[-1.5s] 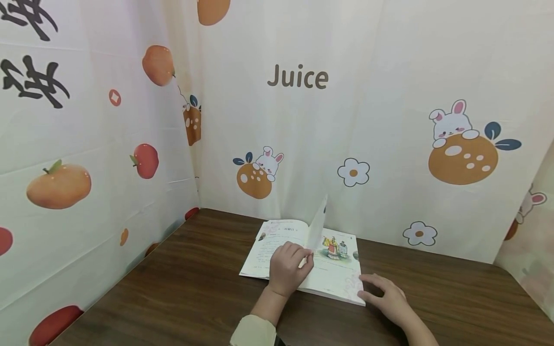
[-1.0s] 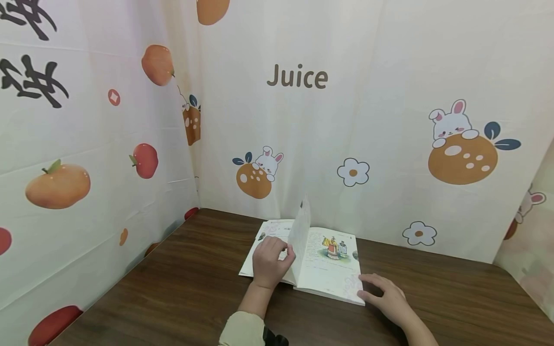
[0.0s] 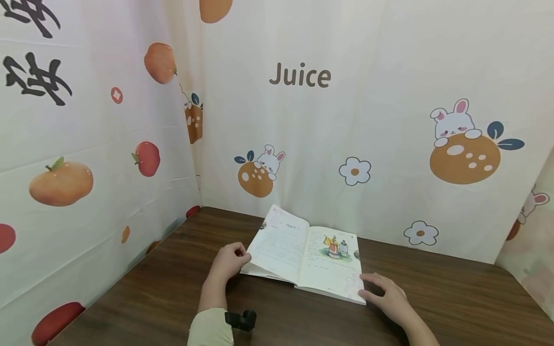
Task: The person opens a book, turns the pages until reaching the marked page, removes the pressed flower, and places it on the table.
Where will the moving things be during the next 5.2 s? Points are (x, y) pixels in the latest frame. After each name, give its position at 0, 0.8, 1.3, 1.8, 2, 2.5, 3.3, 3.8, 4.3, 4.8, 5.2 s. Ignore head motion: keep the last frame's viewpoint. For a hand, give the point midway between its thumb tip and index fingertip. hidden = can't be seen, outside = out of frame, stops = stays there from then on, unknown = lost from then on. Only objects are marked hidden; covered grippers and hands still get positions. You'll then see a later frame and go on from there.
left hand: (245, 260) (257, 258) (313, 272) (323, 278) (327, 282) (328, 285) (341, 286) (335, 267) (322, 255) (299, 243) (274, 239)

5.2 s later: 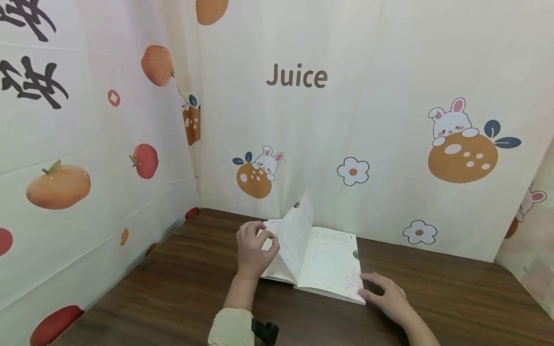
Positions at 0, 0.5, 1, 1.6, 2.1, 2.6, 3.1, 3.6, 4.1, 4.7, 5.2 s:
left hand: (273, 240) (247, 255) (245, 269) (245, 272) (301, 264) (321, 277) (329, 289) (329, 287) (329, 285) (328, 269) (307, 254)

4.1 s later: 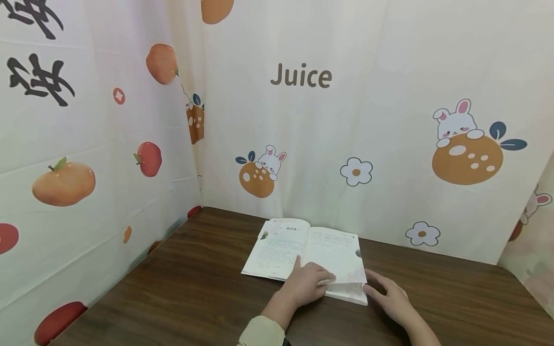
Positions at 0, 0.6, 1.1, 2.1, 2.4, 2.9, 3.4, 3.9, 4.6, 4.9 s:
left hand: (332, 285) (330, 269) (309, 253) (251, 263) (249, 270) (249, 270) unknown

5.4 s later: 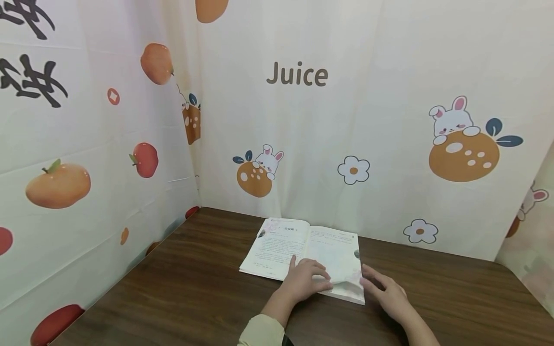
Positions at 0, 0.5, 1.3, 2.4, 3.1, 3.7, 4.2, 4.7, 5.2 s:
left hand: (333, 287) (341, 283) (316, 247) (247, 254) (275, 258) (320, 270) (332, 283) (333, 285) (336, 279)
right hand: (364, 276) (364, 278) (360, 287) (359, 288) (359, 287) (359, 287) (360, 289) (358, 285) (364, 277)

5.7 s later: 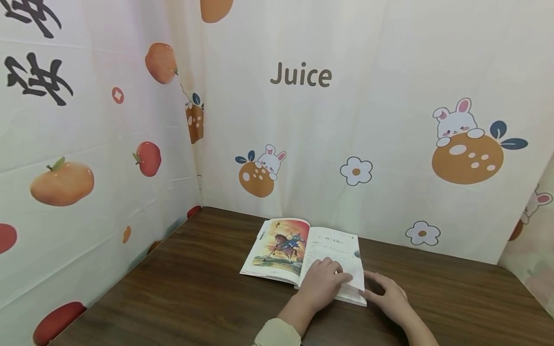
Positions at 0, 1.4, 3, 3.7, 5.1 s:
left hand: (348, 281) (291, 237) unknown

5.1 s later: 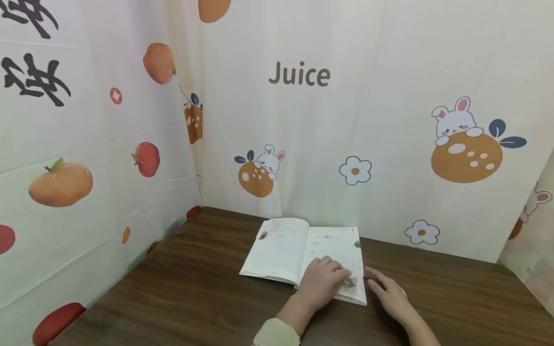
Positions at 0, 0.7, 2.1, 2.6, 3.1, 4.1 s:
left hand: (349, 279) (329, 253) (252, 252) (246, 265) (260, 258) (327, 278)
right hand: (368, 276) (364, 280) (360, 289) stops

